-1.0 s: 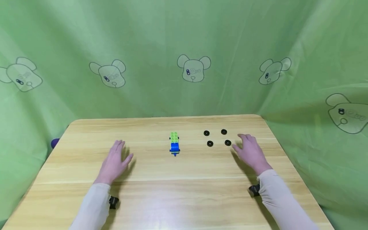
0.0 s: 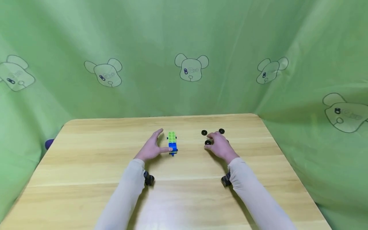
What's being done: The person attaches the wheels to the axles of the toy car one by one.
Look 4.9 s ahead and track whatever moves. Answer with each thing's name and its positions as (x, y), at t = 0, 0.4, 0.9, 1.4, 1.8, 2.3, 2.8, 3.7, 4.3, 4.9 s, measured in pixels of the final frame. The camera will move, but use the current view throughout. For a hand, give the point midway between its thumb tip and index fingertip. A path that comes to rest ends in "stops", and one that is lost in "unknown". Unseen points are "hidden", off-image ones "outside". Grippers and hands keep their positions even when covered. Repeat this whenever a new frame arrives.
green and blue toy car: (172, 143) (172, 143) (172, 143) (172, 143) (172, 144) (179, 147) (179, 149) (177, 155) stops
black toy wheel: (208, 142) (208, 142) (208, 142) (208, 142) (206, 140) (203, 139) (200, 139) (186, 145) (183, 145) (181, 146)
left hand: (177, 139) (180, 138) (183, 139) (183, 140) (182, 140) (188, 143) (188, 146) (184, 150) stops
right hand: (214, 141) (214, 142) (215, 142) (215, 141) (213, 140) (210, 139) (207, 139) (194, 144) (191, 145) (189, 147)

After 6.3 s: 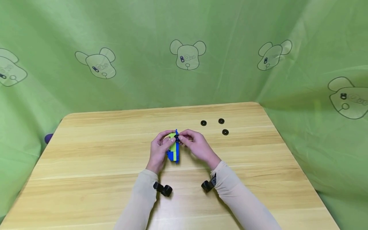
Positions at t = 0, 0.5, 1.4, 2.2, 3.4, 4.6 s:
right hand: (188, 136) (188, 136) (190, 133) (191, 132) (231, 127) (233, 131)

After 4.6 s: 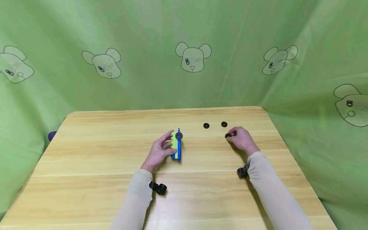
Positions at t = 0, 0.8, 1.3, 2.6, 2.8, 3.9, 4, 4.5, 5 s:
black toy wheel: (228, 135) (219, 139) (214, 141) (189, 151) (186, 151) stops
right hand: (236, 135) (228, 138) (222, 142) (198, 151) (195, 152) stops

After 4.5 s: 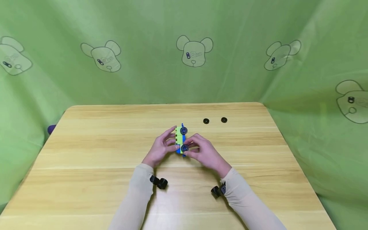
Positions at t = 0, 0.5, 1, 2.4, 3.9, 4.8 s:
black toy wheel: (183, 130) (185, 130) (184, 129) (184, 128) (186, 142) (183, 142)
black toy wheel: (184, 148) (183, 147) (184, 147) (183, 147) (177, 153) hidden
right hand: (193, 149) (192, 148) (193, 146) (194, 142) (197, 137) (197, 138)

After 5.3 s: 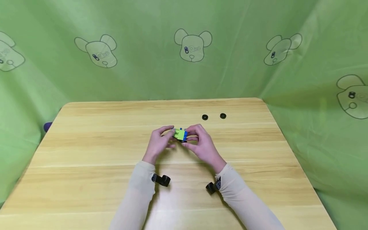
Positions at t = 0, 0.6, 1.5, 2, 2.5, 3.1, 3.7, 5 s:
black toy wheel: (205, 117) (205, 117) (205, 117) (205, 117) (205, 117) (205, 117) (205, 118) (202, 126)
right hand: (194, 138) (191, 141) (193, 135) (194, 136) (210, 125) (216, 117) (214, 119) (211, 127)

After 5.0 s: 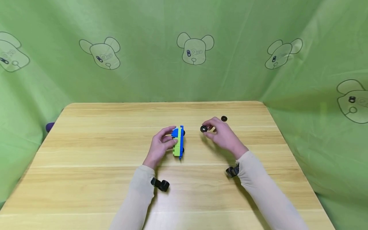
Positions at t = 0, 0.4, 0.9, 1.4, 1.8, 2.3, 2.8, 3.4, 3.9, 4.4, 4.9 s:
black toy wheel: (204, 128) (200, 131) (195, 133) (190, 134) (187, 135) (185, 136) (184, 136) (181, 136) stops
right hand: (212, 129) (208, 131) (204, 134) (198, 135) (195, 136) (193, 137) stops

